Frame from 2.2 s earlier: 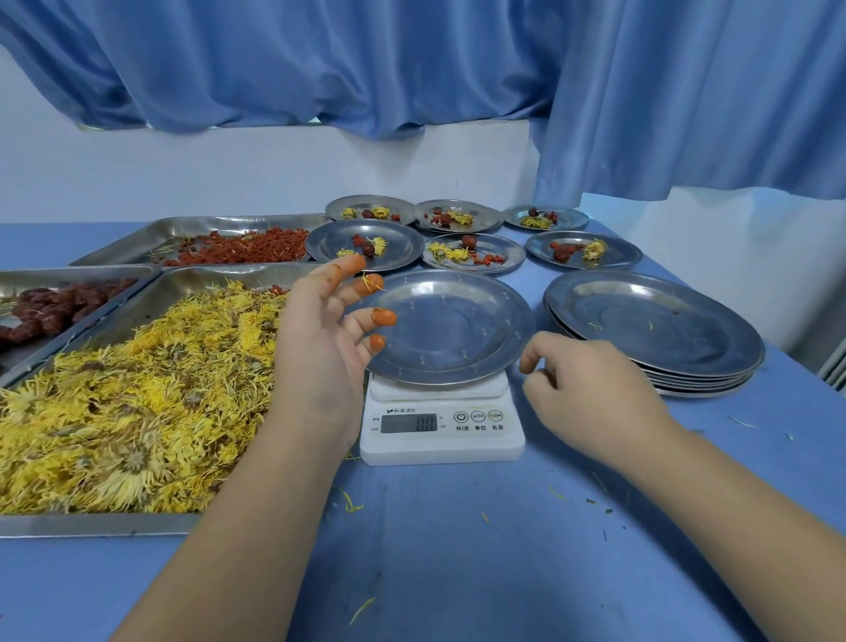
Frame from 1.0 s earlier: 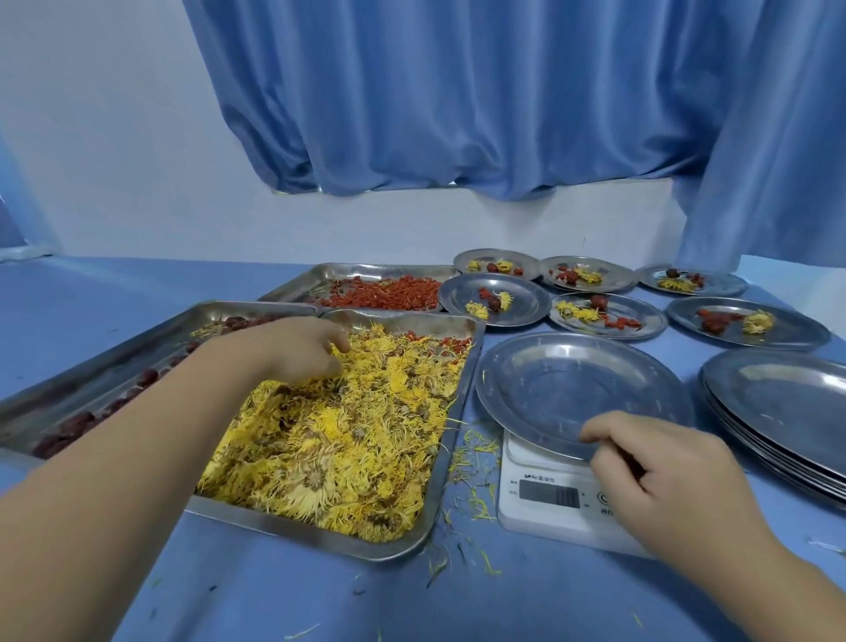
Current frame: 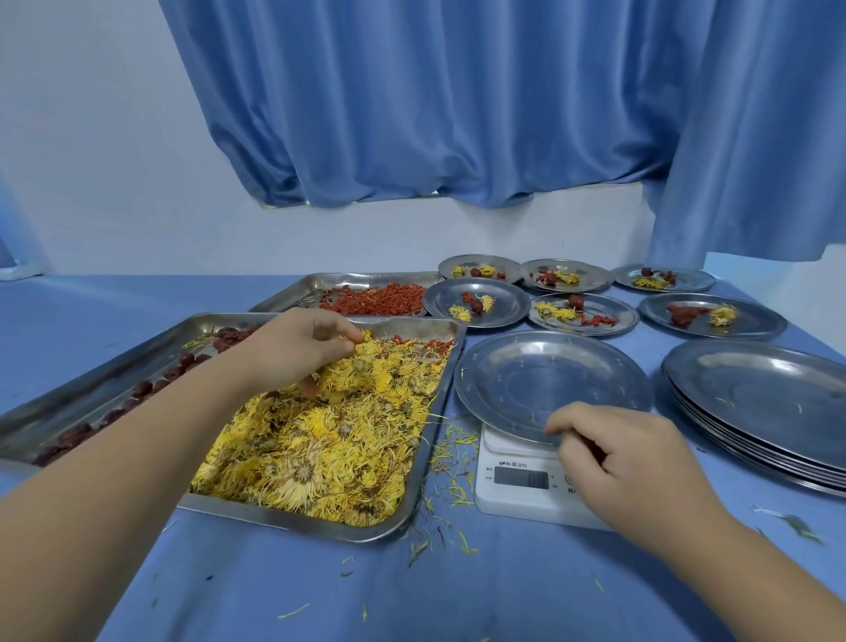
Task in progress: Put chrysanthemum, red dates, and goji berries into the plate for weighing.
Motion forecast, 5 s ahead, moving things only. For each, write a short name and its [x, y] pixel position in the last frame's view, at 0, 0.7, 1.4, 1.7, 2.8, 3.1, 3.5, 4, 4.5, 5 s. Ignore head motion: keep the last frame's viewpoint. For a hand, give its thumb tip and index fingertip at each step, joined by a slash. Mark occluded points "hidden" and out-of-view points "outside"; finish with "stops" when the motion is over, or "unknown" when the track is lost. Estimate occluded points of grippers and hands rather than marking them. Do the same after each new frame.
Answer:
pinch of yellow chrysanthemum flowers: [344, 371] [352, 364] [358, 368] [361, 370] [540, 373] stops
left hand: [354, 344]/[367, 341] [363, 335]/[388, 330] [361, 401]/[378, 384] [355, 371]/[380, 359] [546, 344]/[562, 344] [533, 344]/[553, 346] [388, 327]/[404, 331] [221, 353]/[237, 359] [182, 398]/[218, 389] [300, 346]/[310, 330]
right hand: [579, 440]/[552, 446] [576, 440]/[550, 446] [572, 445]/[544, 450] [577, 441]/[548, 447] [638, 396]/[608, 399] [638, 399]/[605, 399] [533, 405]/[508, 400] [446, 437]/[433, 435] [451, 434]/[438, 442] [508, 402]/[483, 402]

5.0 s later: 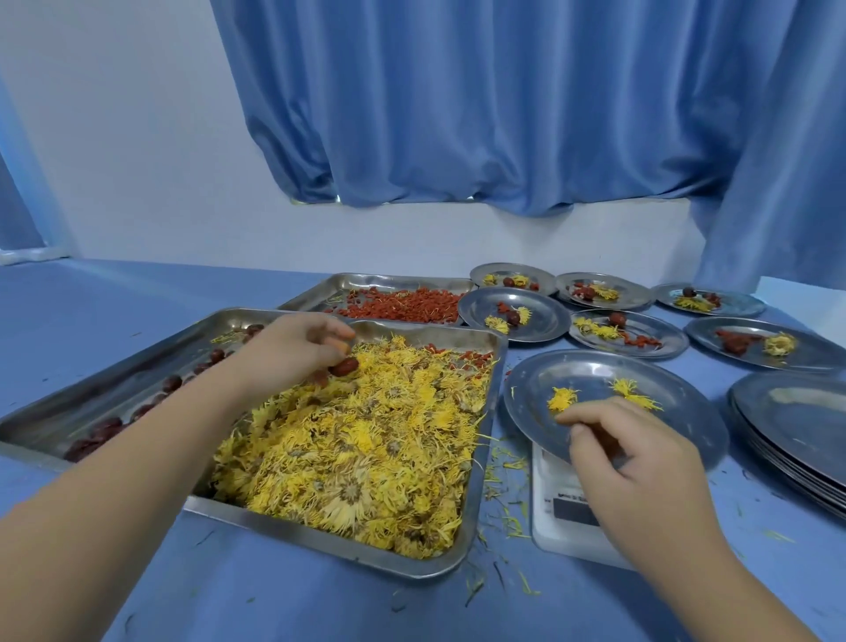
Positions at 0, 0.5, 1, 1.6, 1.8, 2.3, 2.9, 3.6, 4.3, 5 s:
dried red date: [344, 367] [561, 405] [576, 434] stops
pinch of red goji berries: hidden hidden hidden hidden hidden hidden hidden [419, 315] [503, 295] [597, 368]
left hand: [345, 352]/[356, 337] [560, 394]/[588, 382] [556, 362]/[575, 357] [391, 297]/[400, 300] [398, 293]/[406, 297] [440, 317]/[436, 323] [434, 323]/[443, 329] [421, 305]/[428, 307] [498, 295]/[510, 284] [609, 362]/[615, 354]
right hand: [578, 432]/[553, 430] [682, 400]/[660, 386] [648, 403]/[628, 396] [552, 298]/[537, 310] [551, 299]/[542, 310] [562, 303]/[554, 318] [555, 305]/[545, 316] [569, 295]/[559, 309] [615, 259]/[603, 266] [652, 233]/[637, 242]

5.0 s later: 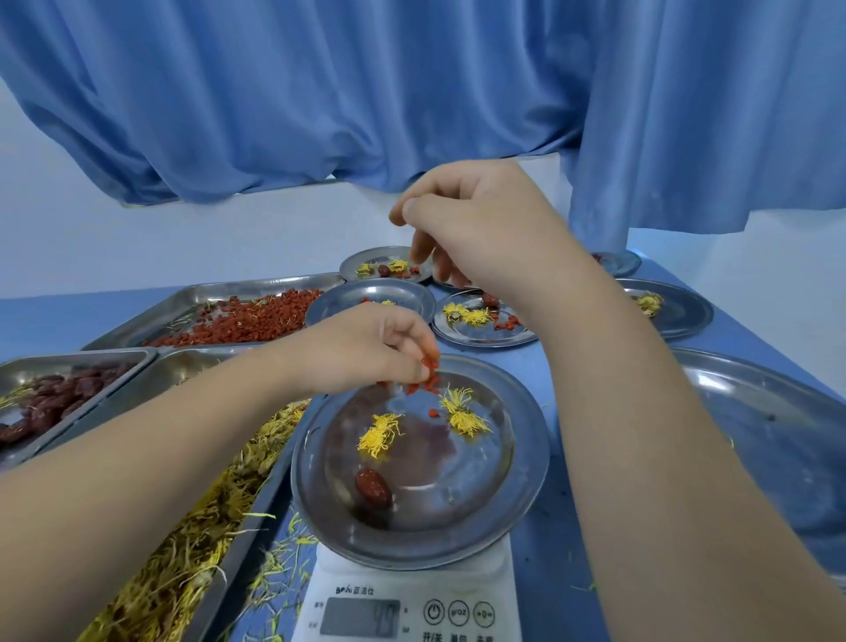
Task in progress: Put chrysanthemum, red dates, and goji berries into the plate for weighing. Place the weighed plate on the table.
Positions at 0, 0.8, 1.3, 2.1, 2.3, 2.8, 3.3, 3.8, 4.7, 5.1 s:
pinch of red goji berries: [426, 380] [422, 411] stops
left hand: [427, 376]/[435, 363] [409, 356]/[434, 330] [434, 356]/[439, 328] [404, 366]/[430, 331] [404, 379]/[435, 345] [415, 358]/[438, 331] [295, 326]/[334, 322] [210, 353]/[278, 349] [219, 380]/[270, 377] [240, 386]/[285, 373]
right hand: [414, 209]/[392, 225] [421, 209]/[400, 224] [429, 206]/[411, 223] [432, 207]/[412, 222] [429, 209]/[408, 224] [429, 209]/[409, 227] [393, 317]/[395, 330] [426, 304]/[431, 317] [531, 471]/[548, 543] [505, 501]/[522, 542]

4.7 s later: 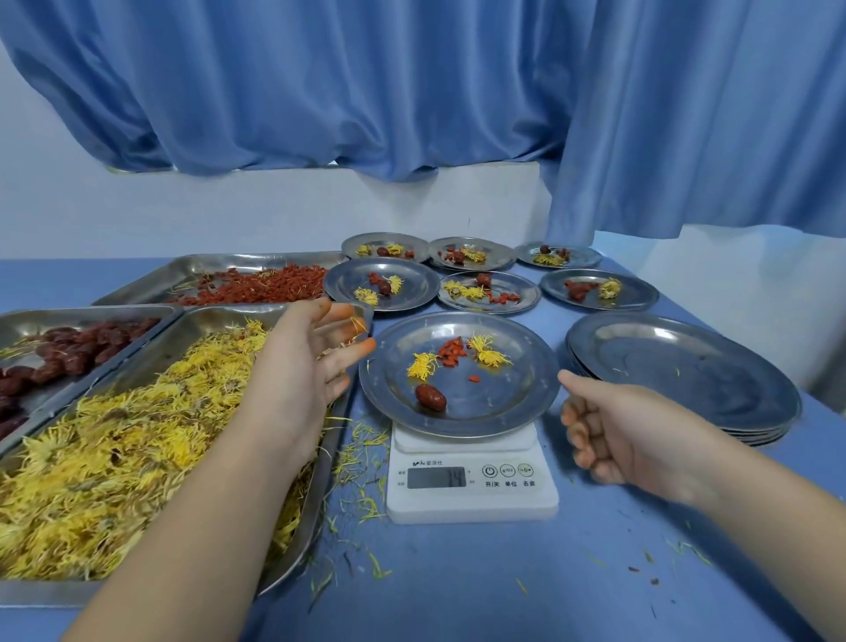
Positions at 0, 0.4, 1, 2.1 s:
round steel plate: [459, 375] [461, 373] [479, 274] [481, 279]
left hand: [328, 302]/[361, 305] [350, 305]/[375, 302] [290, 287]/[341, 277] [280, 288]/[334, 278]
right hand: [552, 378]/[566, 424] [535, 399]/[554, 417] [532, 294]/[537, 295] [505, 298]/[502, 289]

